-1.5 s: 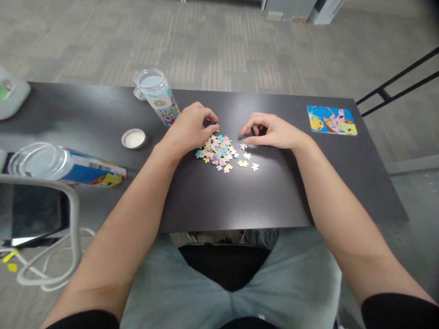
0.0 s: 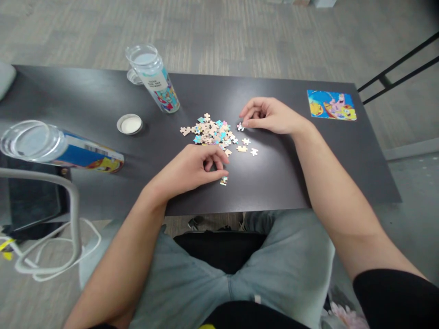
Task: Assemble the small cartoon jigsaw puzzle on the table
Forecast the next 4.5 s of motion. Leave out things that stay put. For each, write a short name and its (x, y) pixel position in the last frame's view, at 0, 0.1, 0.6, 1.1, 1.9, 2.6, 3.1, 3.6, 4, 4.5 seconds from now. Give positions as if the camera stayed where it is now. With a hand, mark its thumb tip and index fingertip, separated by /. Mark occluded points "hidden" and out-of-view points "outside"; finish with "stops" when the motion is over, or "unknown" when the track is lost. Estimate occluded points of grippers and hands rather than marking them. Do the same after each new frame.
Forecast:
pale lilac puzzle piece: (241, 127) (240, 126) (241, 127) (241, 127) (255, 117) hidden hidden hidden hidden (260, 122)
salmon pink puzzle piece: (254, 152) (254, 152) (254, 152) (254, 152) (254, 152) (243, 170) (238, 174) stops
white, red and blue puzzle piece: (242, 148) (242, 148) (242, 148) (242, 148) (242, 148) (242, 148) (239, 150) (240, 158) (241, 159) (235, 172)
left hand: (226, 170)/(226, 165) (221, 160)/(222, 153) (214, 142)/(216, 138) (209, 131)/(212, 129) (215, 134)/(218, 134) (218, 132)/(216, 133) stops
right hand: (238, 130)/(242, 119) (237, 130)/(242, 119) (235, 136)/(242, 125) (240, 137)/(245, 126) (250, 127)/(257, 117) (238, 177)/(233, 137) (241, 156)/(242, 150) (240, 162)/(244, 157) (238, 163)/(241, 147) (249, 142)/(248, 122)

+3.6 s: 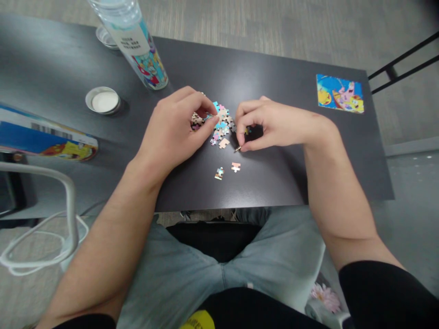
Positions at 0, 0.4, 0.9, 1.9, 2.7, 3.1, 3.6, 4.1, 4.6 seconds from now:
white, red and blue puzzle piece: (238, 149) (239, 151) (232, 165) stops
turquoise puzzle piece: hidden hidden hidden (222, 120) (227, 125) (240, 152) (240, 156) stops
blue and magenta puzzle piece: (224, 143) (224, 143) (224, 143) (224, 143) (224, 143) (225, 142) (226, 144) (226, 155) (225, 154)
left hand: (217, 119)/(214, 121) (219, 119)/(213, 120) (217, 118)/(212, 118) (221, 126)/(226, 115) (221, 132)/(220, 123) (225, 144)/(222, 137) (231, 149)/(224, 147) (230, 162)/(226, 158) (227, 156)/(222, 156)
right hand: (237, 154)/(241, 148) (235, 155)/(239, 137) (248, 131)/(248, 109) (221, 125)/(228, 124) (227, 133)/(234, 127) (238, 155)/(242, 146) (230, 132)/(238, 119) (233, 144)/(240, 131) (238, 141)/(246, 126)

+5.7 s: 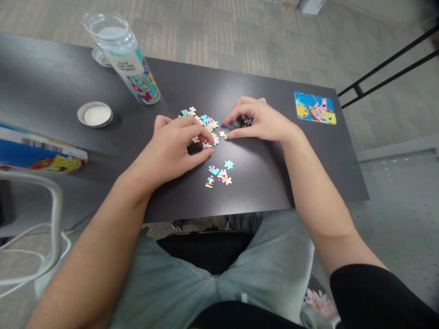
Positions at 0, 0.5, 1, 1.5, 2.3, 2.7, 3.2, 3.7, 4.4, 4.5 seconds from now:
teal patterned puzzle piece: (223, 134) (239, 106) (237, 118) hidden hidden hidden hidden hidden hidden hidden
pink and lilac puzzle piece: hidden hidden (202, 146) (208, 151) (218, 155) (218, 155) (218, 155) (215, 157) (240, 130) (240, 131)
pale pink puzzle piece: hidden hidden hidden (216, 139) (217, 139) (226, 140) (225, 149) (227, 164) stops
white and violet puzzle piece: hidden hidden hidden hidden hidden (215, 142) (214, 145) (213, 139) (217, 155) (218, 155)
left hand: (213, 150)/(210, 147) (204, 140)/(200, 140) (210, 150)/(199, 144) (211, 156)/(205, 152) (212, 146)/(211, 143) (214, 147)/(215, 144) (211, 145)/(210, 145) (206, 138)/(206, 141) (217, 152)/(212, 152) (216, 150)/(212, 152)
right hand: (226, 137)/(225, 126) (232, 115)/(238, 111) (242, 114)/(238, 112) (220, 133)/(225, 129) (218, 146)/(220, 139) (226, 145)/(230, 142) (222, 152)/(227, 140) (214, 161)/(219, 141) (231, 126)/(238, 119) (230, 126)/(237, 118)

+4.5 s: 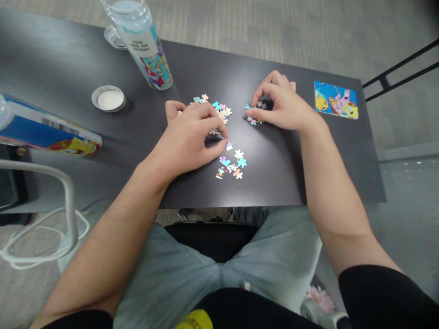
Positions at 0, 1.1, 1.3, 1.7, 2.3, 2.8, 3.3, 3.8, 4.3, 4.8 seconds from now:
white and violet puzzle piece: (229, 146) (228, 165) stops
purple patterned puzzle piece: hidden (209, 131) (214, 141) (214, 141) (214, 141) (214, 141) (214, 141) (215, 143) (216, 154) (216, 154)
light blue puzzle piece: hidden (218, 129) (218, 129) (218, 129) (215, 130) (215, 132) (225, 140) (227, 150) stops
left hand: (228, 140)/(223, 142) (217, 129)/(213, 133) (228, 143)/(212, 141) (209, 122)/(207, 127) (208, 121)/(206, 125) (207, 122)/(206, 126) (211, 129)/(209, 126) (211, 127)/(206, 124) (211, 129)/(210, 127) (213, 139)/(207, 134)
right hand: (242, 116)/(249, 108) (222, 130)/(213, 119) (221, 131)/(213, 124) (218, 137)/(215, 131) (220, 141)/(215, 134) (217, 142)/(213, 136) (222, 141)/(221, 130) (222, 146)/(218, 141) (223, 130)/(219, 120) (218, 133)/(214, 123)

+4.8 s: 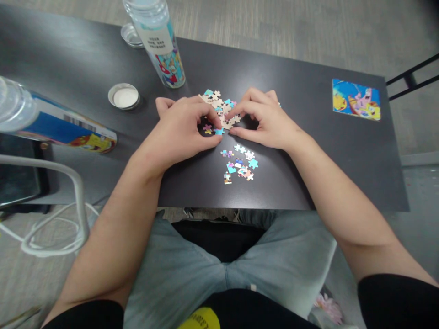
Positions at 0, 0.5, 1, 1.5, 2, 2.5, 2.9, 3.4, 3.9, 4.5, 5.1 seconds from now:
purple patterned puzzle piece: (227, 153) (227, 153) (227, 153) (227, 153) (227, 153) (227, 153) (227, 153) (227, 141) (253, 131) (257, 129) (257, 129)
light blue puzzle piece: (239, 148) (239, 148) (239, 148) (239, 148) (239, 148) (237, 141) (233, 140) (234, 134) (255, 123) (261, 119) hidden
sky blue puzzle piece: (219, 132) (220, 135) (220, 135) (220, 135) (220, 135) (220, 135) (220, 135) (221, 135) (219, 139) (228, 153) (228, 154)
red and white striped puzzle piece: hidden (228, 128) (235, 133) (244, 142) (243, 141) (245, 142) (237, 152) stops
left hand: (224, 138)/(218, 132) (221, 128)/(225, 125) (222, 129)/(225, 121) (236, 148)/(229, 131) (232, 138)/(230, 131) (237, 137)/(231, 129) (231, 140)/(226, 126) (220, 126)/(217, 121) (220, 131)/(215, 120) (230, 145)/(226, 134) (240, 146)/(234, 143)
right hand: (229, 132)/(225, 121) (234, 131)/(229, 127) (235, 138)/(238, 134) (248, 140)/(247, 140) (243, 141)/(238, 127) (243, 142)/(239, 115) (234, 146)/(229, 116) (228, 135)/(223, 108) (246, 132)/(252, 80) (254, 115)/(256, 78) (249, 118)/(248, 87)

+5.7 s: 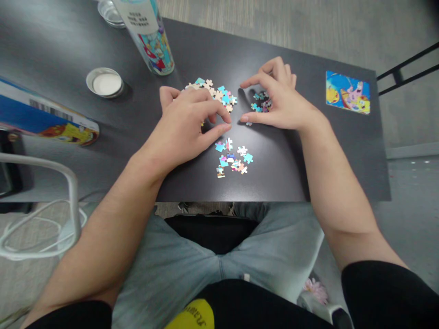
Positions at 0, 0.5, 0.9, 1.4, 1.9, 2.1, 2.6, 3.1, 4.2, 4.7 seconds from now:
purple and yellow puzzle piece: (199, 121) (199, 121) (199, 121) (221, 133) hidden hidden hidden hidden hidden hidden
tan-backed multicolored puzzle piece: hidden (227, 111) (227, 111) (227, 111) (227, 111) (228, 114) (232, 117) (239, 115) (224, 120) (223, 142)
left hand: (230, 125)/(227, 127) (205, 114)/(201, 113) (198, 111)/(193, 103) (202, 101)/(197, 89) (186, 97)/(183, 93) (186, 98)/(184, 93) (189, 99)/(186, 94) (187, 98)/(185, 93) (188, 102)/(187, 95) (211, 112)/(200, 83)
right hand: (237, 123)/(235, 89) (234, 120)/(233, 93) (234, 117)/(233, 92) (216, 128)/(216, 96) (235, 112)/(230, 102) (226, 117)/(224, 112) (227, 119)/(233, 114) (236, 115)/(243, 113) (226, 113)/(216, 108) (226, 114)/(223, 91)

